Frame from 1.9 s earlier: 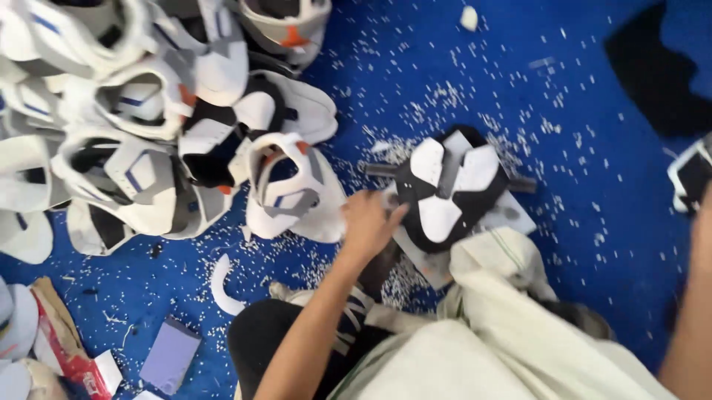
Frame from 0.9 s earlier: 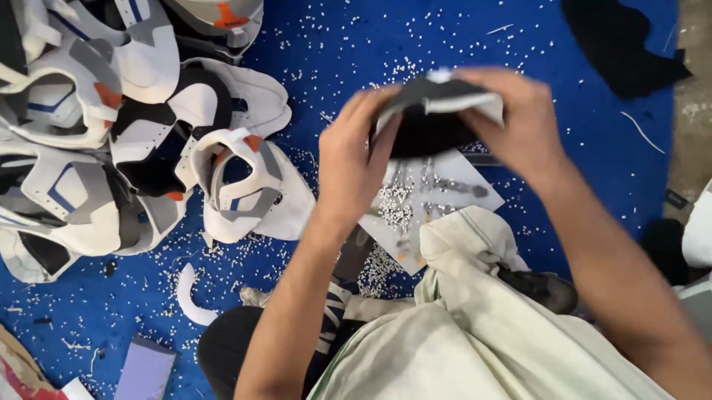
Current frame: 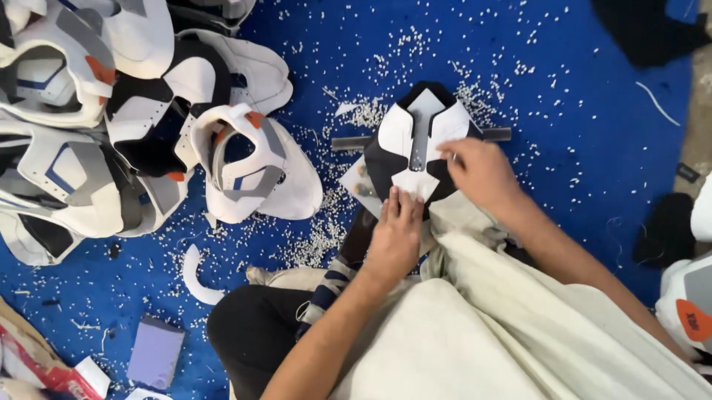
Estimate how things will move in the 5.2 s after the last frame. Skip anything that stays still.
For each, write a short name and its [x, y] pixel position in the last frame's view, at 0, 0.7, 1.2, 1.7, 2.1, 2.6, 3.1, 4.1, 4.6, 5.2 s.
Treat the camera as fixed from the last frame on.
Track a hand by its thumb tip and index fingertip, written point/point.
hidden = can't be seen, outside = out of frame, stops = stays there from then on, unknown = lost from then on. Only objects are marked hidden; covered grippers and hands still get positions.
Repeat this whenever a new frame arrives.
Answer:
black and white shoe upper: [421, 144] [418, 157] [420, 157] [423, 152] [420, 145] [419, 154] [419, 153] [416, 158] [418, 152] [421, 153]
flat metal striking bar with wrapped handle: [354, 247] [346, 263] [330, 345] [370, 221] [405, 205] [407, 202] [400, 195] [404, 184] [334, 237] [359, 211]
small metal hole punch: [455, 159] [429, 150] [426, 170] [432, 134] hidden hidden hidden hidden [399, 144] [410, 131]
left hand: [410, 231]/[409, 203] [351, 312]/[323, 270] [397, 287]/[373, 269] [393, 275]/[367, 253] [399, 262]/[377, 248] [400, 258]/[378, 242] [403, 249]/[382, 234] [402, 238]/[382, 225] [376, 284]/[346, 270] [380, 265]/[357, 254]
right hand: [447, 165]/[439, 154] [424, 154]/[423, 156] [418, 174]/[408, 163] [427, 135]/[424, 142] [428, 165]/[409, 151] [427, 158]/[421, 154] [430, 143]/[423, 145] [435, 140]/[419, 127] [393, 146]/[389, 146] [403, 133]/[398, 138]

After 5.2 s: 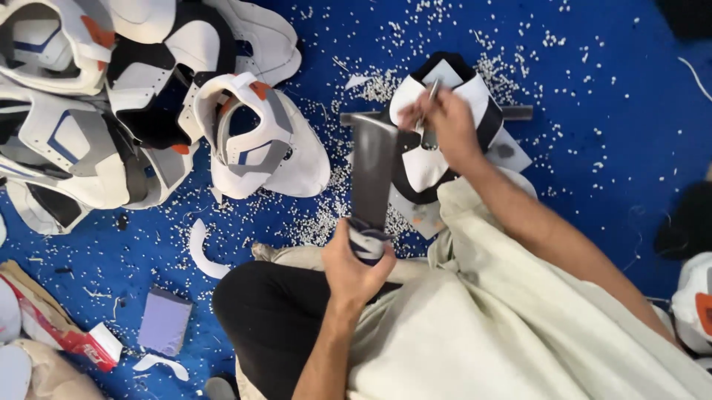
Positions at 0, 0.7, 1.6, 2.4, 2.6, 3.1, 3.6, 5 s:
flat metal striking bar with wrapped handle: [372, 187] [383, 183] [396, 165] [296, 254] [380, 165] [359, 235] [373, 218] [373, 218]
small metal hole punch: [429, 102] [435, 102] hidden [427, 66] [413, 97] [525, 102] [532, 129] [547, 139]
white square cutting board: [439, 164] [439, 164] [439, 164] [439, 164] [439, 164] [439, 164] [439, 164] [448, 149]
left hand: [389, 244]/[366, 231] [395, 240]/[372, 223] [393, 222]/[373, 212] [391, 237]/[353, 221] [386, 212]/[365, 203] [356, 247]/[324, 232] [289, 47]/[269, 32] [397, 140]/[380, 132]
right hand: [421, 105]/[415, 110] [425, 103]/[418, 104] [416, 121]/[407, 111] [421, 62]/[419, 68] [415, 103]/[410, 95] [506, 101]/[503, 92] [509, 130]/[504, 120] [519, 142]/[530, 135]

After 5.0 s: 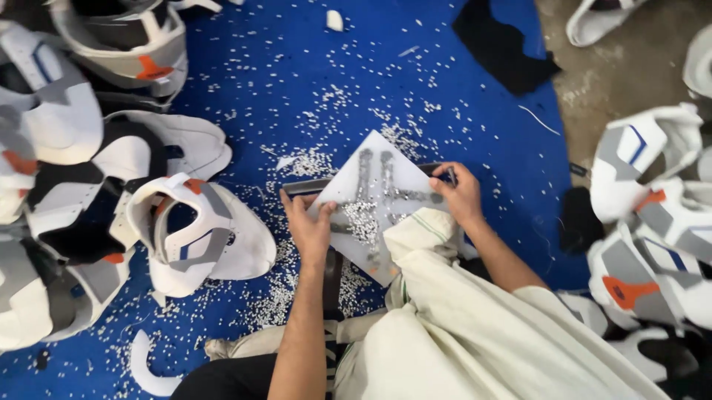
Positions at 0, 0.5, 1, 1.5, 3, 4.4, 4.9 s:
flat metal striking bar with wrapped handle: [333, 283] [333, 283] [333, 283] [333, 283] [333, 283] [354, 251] [304, 255]
small metal hole punch: [452, 176] [449, 172] [455, 169] [464, 165] hidden [375, 194] [375, 158]
long dark metal strip: [367, 180] [366, 175] [358, 171] stops
white and grey shoe upper with blue stripes: [640, 156] [640, 156] [650, 146] [431, 162] [367, 177] [366, 181] [361, 174]
left hand: [332, 204]/[315, 200] [327, 203]/[309, 200] [326, 197]/[309, 193] [393, 221]/[367, 183] [365, 245]/[372, 220] [367, 284]/[342, 269] [357, 293]/[331, 288]
right hand: [432, 182]/[438, 175] [427, 179]/[434, 177] [623, 154]/[663, 137] [455, 166]/[457, 157] [405, 224]/[382, 208] [379, 195]/[358, 187] [369, 160]/[365, 163]

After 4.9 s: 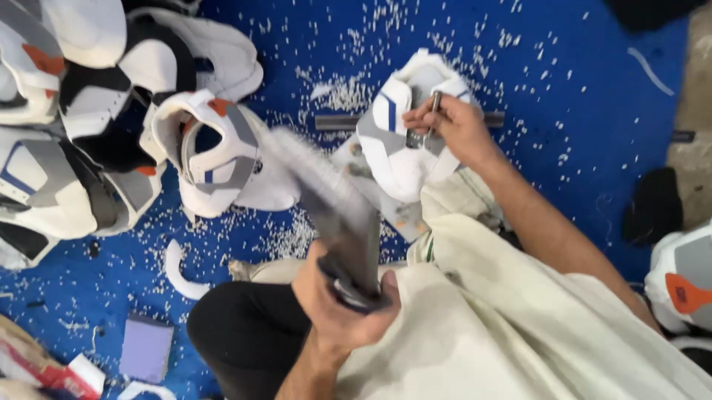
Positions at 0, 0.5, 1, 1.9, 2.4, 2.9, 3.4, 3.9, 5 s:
flat metal striking bar with wrapped handle: [334, 222] [391, 165] [370, 172] [373, 176] [368, 175] [363, 207] [358, 239] [315, 269] [347, 184]
small metal hole punch: [434, 111] [443, 89] [438, 88] [452, 86] [431, 99] [411, 112] [391, 125] [395, 123] [411, 91]
white and grey shoe upper with blue stripes: [414, 128] [425, 121] [417, 126] [424, 139] [387, 137] [396, 134] [412, 133] [415, 123] [420, 130]
left hand: [387, 270]/[359, 261] [404, 238]/[376, 221] [399, 230]/[371, 216] [393, 239]/[371, 227] [385, 220]/[357, 194] [349, 273]/[347, 262] [374, 280]/[364, 278] [363, 299]/[331, 271] [374, 245]/[350, 231]
right hand: [426, 112]/[421, 116] [434, 97]/[429, 100] [435, 88]/[428, 93] [450, 76]/[443, 80] [412, 115]/[402, 97] [443, 99]/[440, 103] [384, 133]/[382, 133] [391, 130]/[388, 130] [405, 99]/[400, 102]

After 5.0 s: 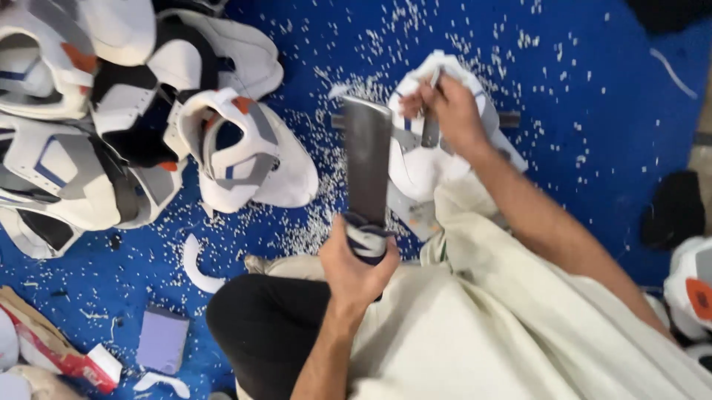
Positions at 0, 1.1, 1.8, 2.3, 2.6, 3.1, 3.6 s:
flat metal striking bar with wrapped handle: [366, 178] [324, 278] [366, 186] [396, 223] stops
small metal hole punch: [432, 87] [421, 81] [412, 92] [511, 127] [547, 155] hidden hidden
white and grey shoe upper with blue stripes: [438, 127] [427, 131] [428, 128] [436, 120] [445, 102] hidden hidden
white and grey shoe upper with blue stripes and orange tab: outside outside outside outside outside outside [493, 130]
left hand: [393, 239]/[369, 224] [390, 239]/[365, 234] [387, 201]/[364, 187] [357, 257]/[329, 229] [418, 93]/[399, 80] [295, 169]/[301, 167] [340, 170]/[333, 159]
right hand: [425, 95]/[420, 97] [413, 83]/[412, 87] [409, 98]/[405, 89] [524, 116]/[506, 120] [567, 145]/[542, 144] outside outside

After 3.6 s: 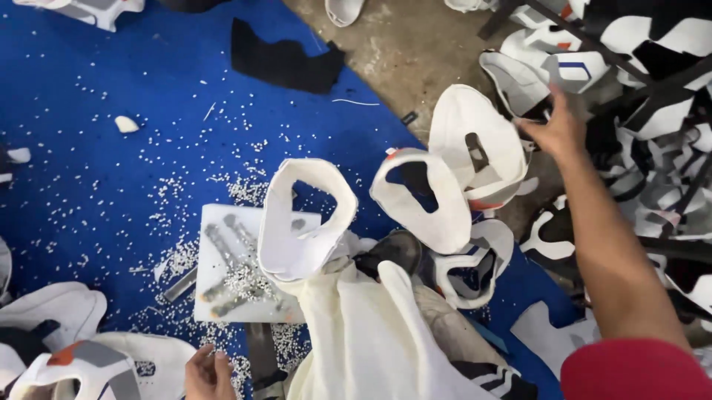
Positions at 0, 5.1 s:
flat metal striking bar with wrapped handle: [261, 358] [266, 333]
dark metal frame: [506, 13] [593, 25]
left hand: [220, 355]/[208, 351] [274, 349]/[258, 334]
right hand: [526, 116]/[540, 96] [623, 23]/[633, 16]

